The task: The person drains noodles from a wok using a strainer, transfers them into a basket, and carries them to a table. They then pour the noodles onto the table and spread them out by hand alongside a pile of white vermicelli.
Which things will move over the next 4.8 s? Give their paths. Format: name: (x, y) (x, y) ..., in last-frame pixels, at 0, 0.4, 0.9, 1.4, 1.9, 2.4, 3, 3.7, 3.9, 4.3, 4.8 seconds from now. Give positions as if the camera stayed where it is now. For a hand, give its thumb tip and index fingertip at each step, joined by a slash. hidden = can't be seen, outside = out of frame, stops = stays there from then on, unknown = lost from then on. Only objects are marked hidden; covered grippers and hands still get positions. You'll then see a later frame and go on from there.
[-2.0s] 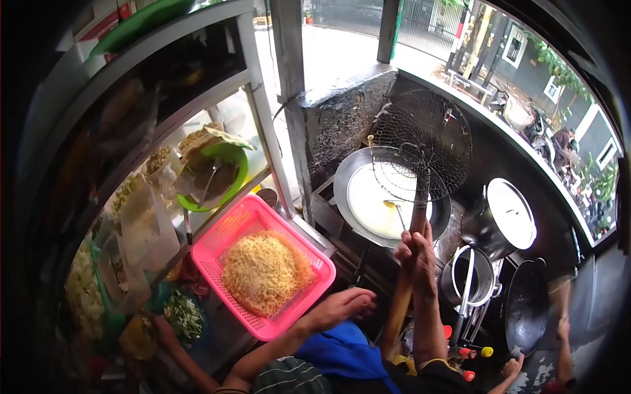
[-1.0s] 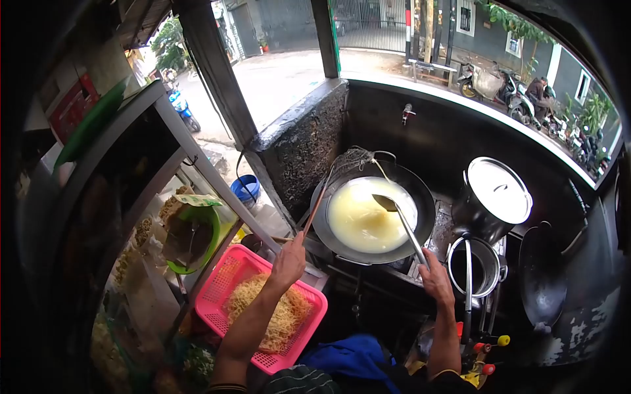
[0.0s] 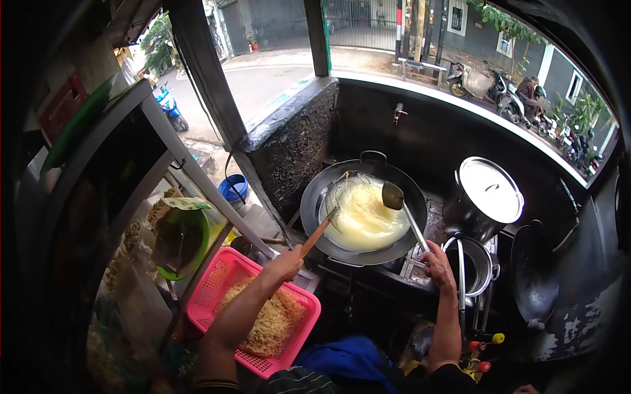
wire strainer with wooden handle: (334, 212) (332, 203) (334, 205) (346, 224) (360, 226) (348, 217) (342, 213) (338, 206) (336, 207) (339, 209) (327, 205)
long metal spatula: (412, 222) (411, 226) (411, 215) (426, 223) (435, 224) (420, 227) (415, 207) (413, 238) (415, 233) (404, 253) (418, 247)
batch of boiled yellow noodles: (367, 207) (367, 207) (370, 210) (374, 213) (380, 211) (366, 199) (359, 194) (353, 187) (348, 188) (355, 190) (343, 185)
left hand: (302, 259)/(299, 256) (294, 253)/(291, 244) (299, 256)/(295, 249) (309, 267)/(305, 262) (327, 266)/(324, 269) (317, 275)/(317, 275) (316, 285)/(315, 278) (319, 280)/(317, 273) (320, 277)/(318, 274) (319, 281)/(319, 276) (312, 268)/(310, 264)
right hand: (426, 254)/(424, 243) (424, 255)/(424, 242) (419, 240)/(424, 227) (435, 258)/(437, 244) (440, 265)/(442, 251) (429, 266)/(430, 254) (413, 254)/(420, 237) (427, 282)/(423, 267) (424, 287)/(428, 269) (422, 282)/(417, 276) (446, 289)/(437, 278)

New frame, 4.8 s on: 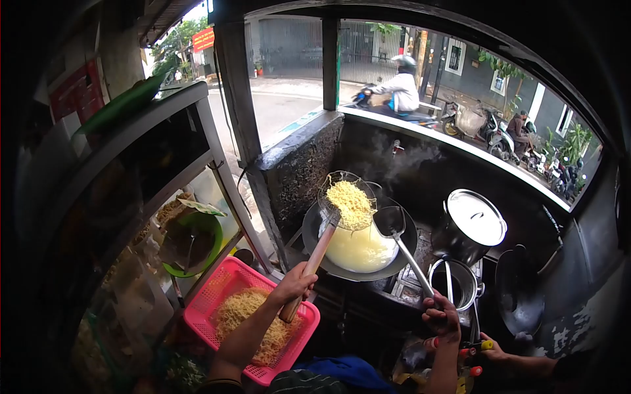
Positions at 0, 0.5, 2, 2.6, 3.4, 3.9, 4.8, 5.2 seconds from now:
wire strainer with wooden handle: (334, 221) (343, 218) (338, 225) (339, 229) (341, 234) (338, 233) (318, 245) (318, 245)
long metal spatula: (411, 259) (402, 261) (408, 247) (399, 231) (404, 245) (405, 226) (401, 258) (382, 269)
batch of boiled yellow noodles: (350, 204) (358, 203) (352, 208) (352, 211) (352, 215) (348, 215) (328, 224) (326, 224)
left hand: (317, 276)/(315, 272) (321, 280)/(318, 277) (319, 286)/(317, 283) (321, 291)/(319, 289) (329, 300)/(326, 297) (329, 294)/(327, 293) (328, 303)/(325, 301) (333, 304)/(331, 304)
right hand: (437, 296)/(428, 288) (414, 291)/(411, 282) (411, 272)/(409, 265) (401, 264)/(401, 254) (404, 268)/(402, 264) (406, 275)/(409, 261) (408, 288)/(413, 276) (387, 291)/(389, 277)

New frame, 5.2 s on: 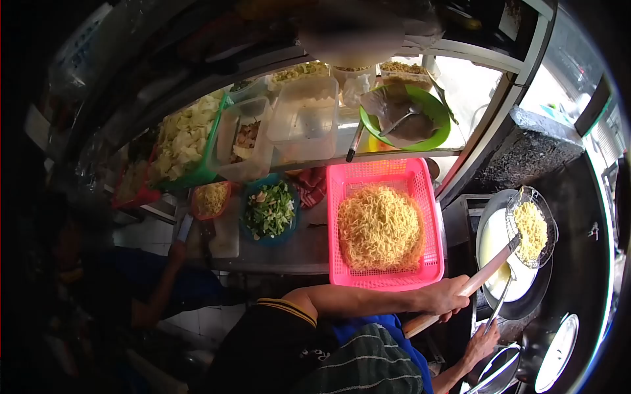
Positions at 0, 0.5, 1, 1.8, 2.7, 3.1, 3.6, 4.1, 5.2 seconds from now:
wire strainer with wooden handle: (514, 242) (516, 257) (515, 271) (481, 295) (407, 249) (394, 252) (395, 260) (379, 232) (419, 271)
batch of boiled yellow noodles: (529, 230) (525, 238) (529, 247) (514, 262) (404, 220) (387, 225) stops
left hand: (469, 299)/(466, 294) (479, 317)/(470, 311) (401, 301)/(403, 294) (294, 266)/(297, 267) (291, 271)/(294, 272) (293, 275)/(296, 276) (286, 271)/(290, 273) (296, 274)/(299, 274) (309, 285)/(311, 286)
right hand: (485, 325)/(498, 317) (493, 286)/(490, 276) (496, 306)/(495, 297) (450, 356)/(452, 341) (361, 345)/(383, 331) (347, 346)/(374, 327) (342, 360)/(370, 344) (354, 336)/(371, 312) (329, 371)/(367, 356)

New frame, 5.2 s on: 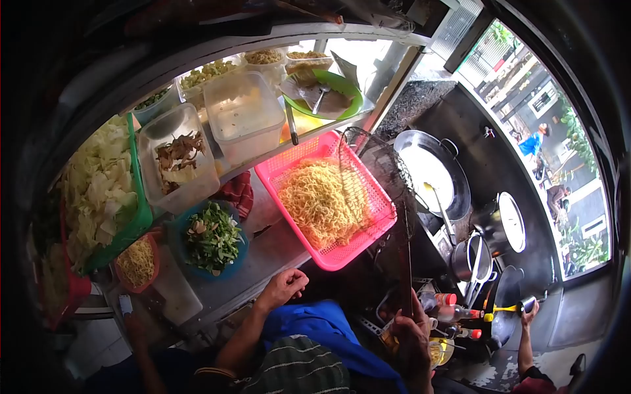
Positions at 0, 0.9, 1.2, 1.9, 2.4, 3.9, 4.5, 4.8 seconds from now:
wire strainer with wooden handle: (402, 202) (387, 221) (422, 199) (450, 184) (462, 169) (455, 139) stops
long metal spatula: (443, 212) (443, 212) (443, 212) (443, 212) (455, 203) (474, 193) (471, 198) (468, 195)
left hand: (307, 280)/(306, 282) (305, 276)/(304, 276) (307, 275)/(307, 276) (374, 282)/(372, 285) (434, 230)/(430, 230) (400, 147)/(405, 138) (401, 138)/(409, 129) (399, 149)/(402, 137)
right hand: (399, 321)/(408, 290) (403, 320)/(397, 296) (417, 319)/(418, 293) (447, 268)/(443, 252) (455, 213)/(458, 210) (476, 218)/(477, 214) (476, 224)/(477, 217) (474, 214)/(469, 211)

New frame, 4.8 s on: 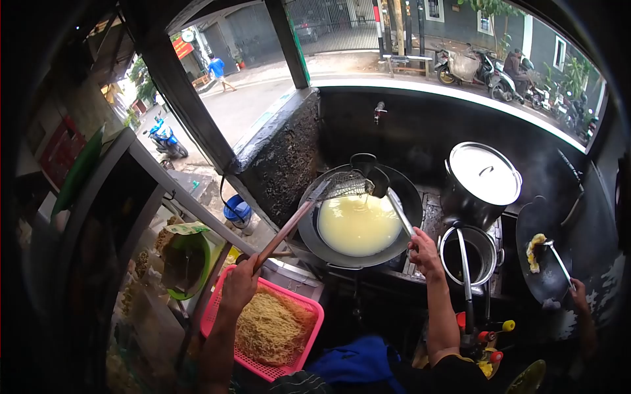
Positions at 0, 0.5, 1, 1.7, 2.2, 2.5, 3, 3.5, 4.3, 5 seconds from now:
wire strainer with wooden handle: (318, 192) (309, 192) (316, 195) (351, 223) (318, 202) (314, 210) (314, 208) (346, 213) (277, 297) (262, 347)
long metal spatula: (399, 211) (395, 218) (409, 220) (426, 217) (397, 237) (393, 236) (373, 249) (376, 257) stops
left hand: (258, 270)/(254, 254) (265, 275)/(262, 264) (277, 260)/(272, 259) (310, 285)/(312, 292) (284, 290)/(291, 291) (289, 296)/(295, 298) (314, 301)/(317, 306) (353, 308)/(357, 307) (237, 361)/(241, 358) (204, 384)/(203, 380)
right hand: (415, 234)/(412, 228) (423, 250)/(413, 247) (421, 252)/(419, 244) (438, 259)/(437, 249) (414, 269)/(411, 261) (401, 275)/(405, 260) (383, 291)/(386, 273) (344, 263)/(343, 255) outside/(346, 370) outside

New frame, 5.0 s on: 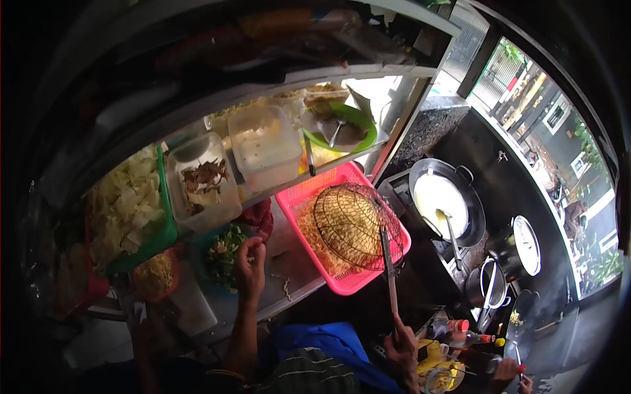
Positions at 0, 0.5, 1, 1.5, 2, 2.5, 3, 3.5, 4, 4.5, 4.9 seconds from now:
wire strainer with wooden handle: (383, 238) (387, 241) (391, 239) (402, 238) (398, 242) (406, 242) (408, 242) (409, 245) (412, 248) (420, 241) (448, 227)
left hand: (263, 245)/(261, 241) (283, 298)/(280, 295) (289, 290)/(284, 288) (302, 264)/(296, 259) (295, 301)/(297, 297) (338, 219)/(339, 213) (294, 300)/(297, 293) (305, 287)/(307, 283) (302, 298)/(306, 293) (341, 318)/(342, 311) (385, 333)/(386, 328)
right hand: (389, 339)/(398, 314) (388, 342)/(398, 320) (390, 340)/(402, 316) (394, 337)/(408, 313) (394, 336)/(407, 312) (396, 333)/(409, 309) (399, 333)/(413, 308) (398, 334)/(412, 311) (399, 336)/(415, 313) (408, 330)/(420, 308) (434, 316)/(441, 294)

